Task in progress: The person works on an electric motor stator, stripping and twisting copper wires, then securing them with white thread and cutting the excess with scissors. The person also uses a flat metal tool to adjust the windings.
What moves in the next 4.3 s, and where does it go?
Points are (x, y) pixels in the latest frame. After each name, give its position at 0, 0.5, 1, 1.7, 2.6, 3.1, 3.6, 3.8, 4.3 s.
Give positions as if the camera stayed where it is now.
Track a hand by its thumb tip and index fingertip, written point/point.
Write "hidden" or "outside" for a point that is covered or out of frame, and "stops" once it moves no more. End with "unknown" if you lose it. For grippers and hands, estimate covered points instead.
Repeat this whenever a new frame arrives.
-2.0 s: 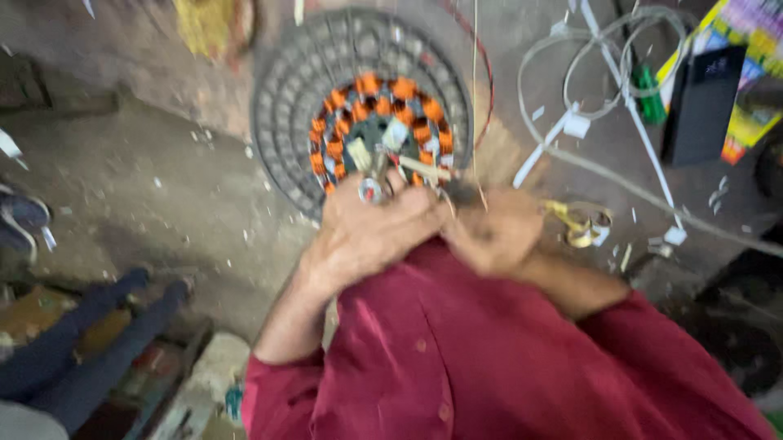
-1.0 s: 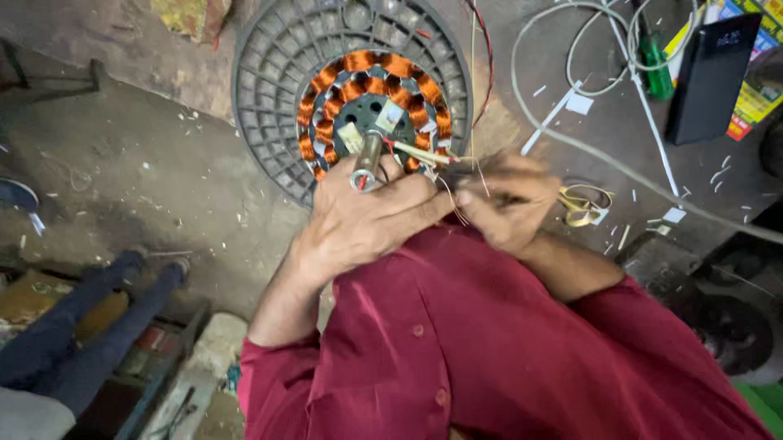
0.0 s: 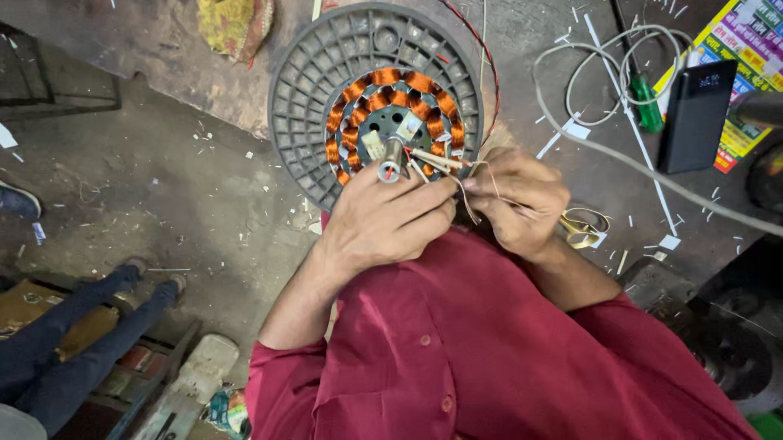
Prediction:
copper-wound motor stator: (394, 132) (390, 135) (389, 140) (374, 141) (369, 152) (357, 151) (342, 148) (333, 148) (346, 150)
left hand: (433, 218)/(443, 209) (433, 220)/(432, 217) (425, 228)/(432, 214) (427, 204)/(414, 174) (411, 204)/(424, 189) (412, 218)/(421, 198) (411, 221)/(416, 201) (412, 219)/(409, 197) (417, 206)/(414, 188)
right hand: (472, 191)/(473, 182) (486, 162)/(483, 165) (490, 151)/(514, 169) (471, 200)/(473, 192) (493, 195)/(505, 174) (435, 223)/(433, 233) (462, 184)/(474, 189) (464, 177)/(471, 181) (452, 174)/(464, 176)

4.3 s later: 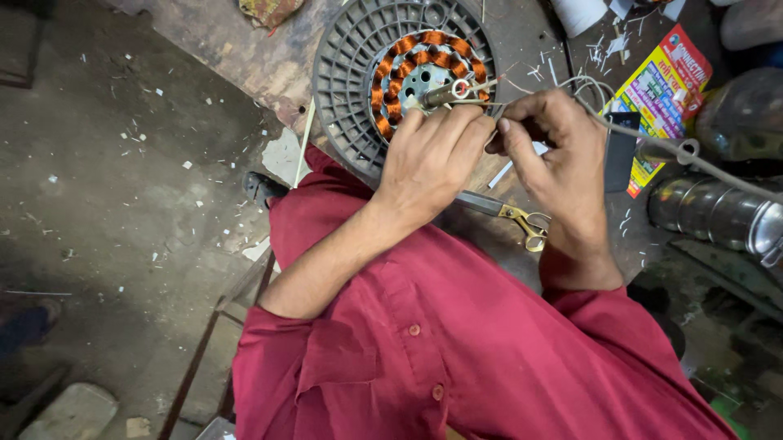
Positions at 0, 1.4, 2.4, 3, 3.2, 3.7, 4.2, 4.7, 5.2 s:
copper-wound motor stator: (431, 88) (433, 86) (438, 103) (439, 107) (435, 105) (437, 107) (437, 105) (440, 108) (441, 100)
left hand: (479, 142)/(486, 120) (487, 153)/(495, 136) (489, 175)/(496, 164) (490, 175)/(496, 163) (490, 176)/(495, 164) (486, 181)/(494, 173) (482, 171)/(492, 145) (487, 172)/(495, 151) (477, 164)/(481, 162)
right hand: (507, 121)/(517, 122) (503, 148)/(512, 137) (495, 170)/(498, 164) (493, 176)/(499, 171) (495, 172)/(500, 169) (495, 181)/(499, 178) (480, 181)/(491, 165) (492, 169)/(516, 181) (490, 230)/(487, 193)

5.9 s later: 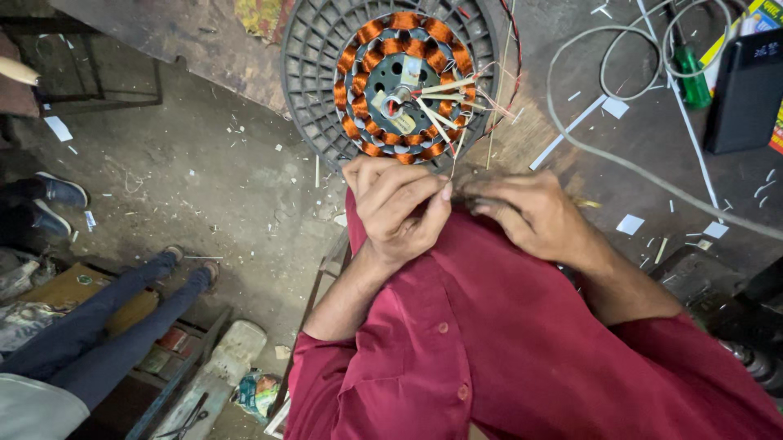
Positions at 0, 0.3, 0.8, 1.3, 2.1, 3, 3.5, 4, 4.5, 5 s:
brass-handled scissors: (532, 202) (519, 192) (507, 193) (585, 184) (583, 150) (562, 134) (577, 130) (588, 119) (575, 110) (564, 115)
left hand: (448, 183)/(442, 183) (450, 183)/(444, 182) (460, 188)/(451, 186) (503, 149)/(505, 135) (487, 178)/(497, 164) (499, 180)/(516, 161) (499, 135)/(505, 123) (526, 192)/(529, 177) (515, 192)/(528, 175) (522, 192)/(527, 173)
right hand: (480, 204)/(465, 185) (470, 186)/(460, 182) (472, 178)/(476, 181) (521, 169)/(516, 160) (510, 173)/(499, 160) (512, 147)/(501, 129) (520, 146)/(509, 132) (517, 146)/(501, 132) (512, 140)/(494, 131) (506, 133)/(511, 132)

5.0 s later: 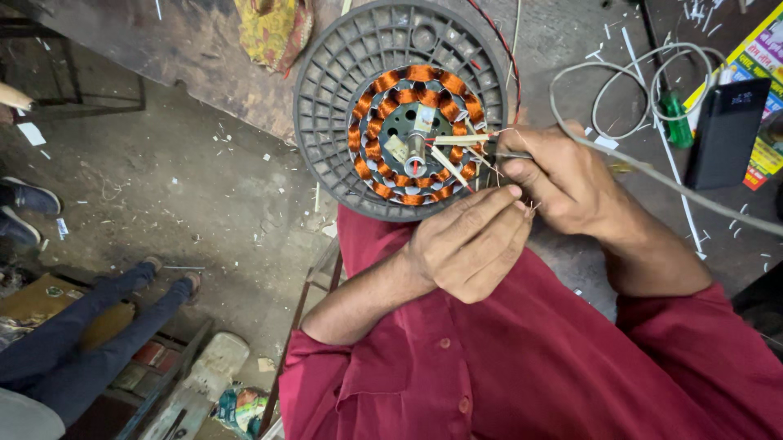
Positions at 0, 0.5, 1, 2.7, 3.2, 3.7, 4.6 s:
copper-wound motor stator: (417, 134) (417, 134) (417, 134) (417, 134) (417, 134) (417, 134) (353, 154)
brass-handled scissors: (563, 160) (575, 158) (588, 156) (587, 163) (530, 352) stops
left hand: (520, 226)/(526, 209) (526, 205)/(535, 194) (524, 225)/(537, 216) outside unknown
right hand: (504, 166)/(508, 164) (524, 183)/(506, 169) (523, 180)/(506, 164) (524, 147)/(527, 124) (476, 206)/(482, 181) (433, 232)/(426, 193) (447, 217)/(432, 199)

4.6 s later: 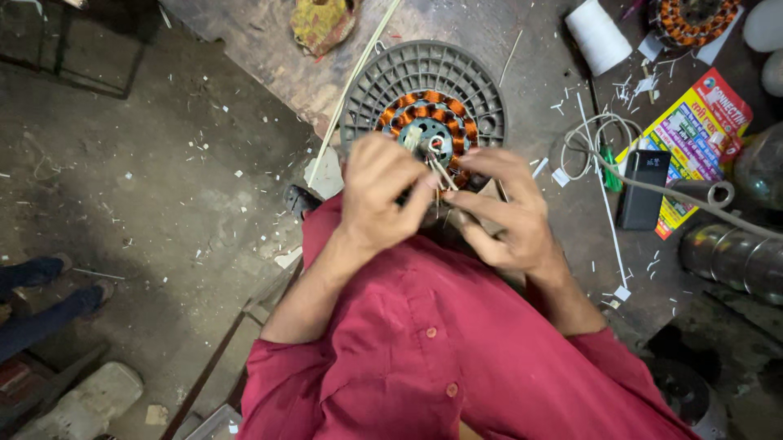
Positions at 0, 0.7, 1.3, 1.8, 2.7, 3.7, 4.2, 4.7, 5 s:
copper-wound motor stator: (426, 139) (422, 146) (426, 151) (423, 151) (418, 155) (415, 158) (421, 157) stops
left hand: (427, 173)/(420, 167) (422, 188)/(428, 176) (426, 185)/(431, 174) (424, 200)/(433, 187) (424, 198)/(433, 187) (429, 200)/(428, 184) (422, 195)/(425, 184) stops
right hand: (471, 215)/(466, 195) (450, 194)/(450, 178) (443, 188)/(448, 177) (449, 206)/(449, 194) (444, 206)/(450, 195) (443, 200)/(450, 190) stops

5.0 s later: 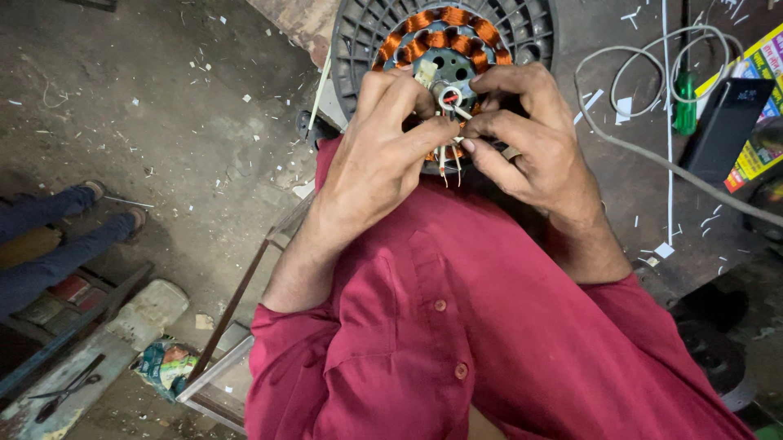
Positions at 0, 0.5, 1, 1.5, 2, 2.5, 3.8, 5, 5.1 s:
copper-wound motor stator: (443, 78) (445, 77) (460, 74) (465, 65) (460, 70) (460, 71) (457, 72) (469, 82) (471, 80)
left hand: (435, 139)/(454, 125) (459, 142)/(457, 117) (451, 152)/(448, 133) (474, 159)/(478, 126) (458, 124)/(463, 113) (460, 114)/(453, 109) (465, 144)/(472, 124) (440, 139)/(455, 128) (441, 139)/(455, 129)
right hand: (467, 142)/(475, 126) (475, 139)/(479, 118) (512, 153)/(533, 119) (519, 122)/(520, 112) (481, 138)/(486, 117) (468, 121)/(479, 108) (479, 144)/(489, 126) (464, 167)/(469, 143) (460, 168)/(471, 142)

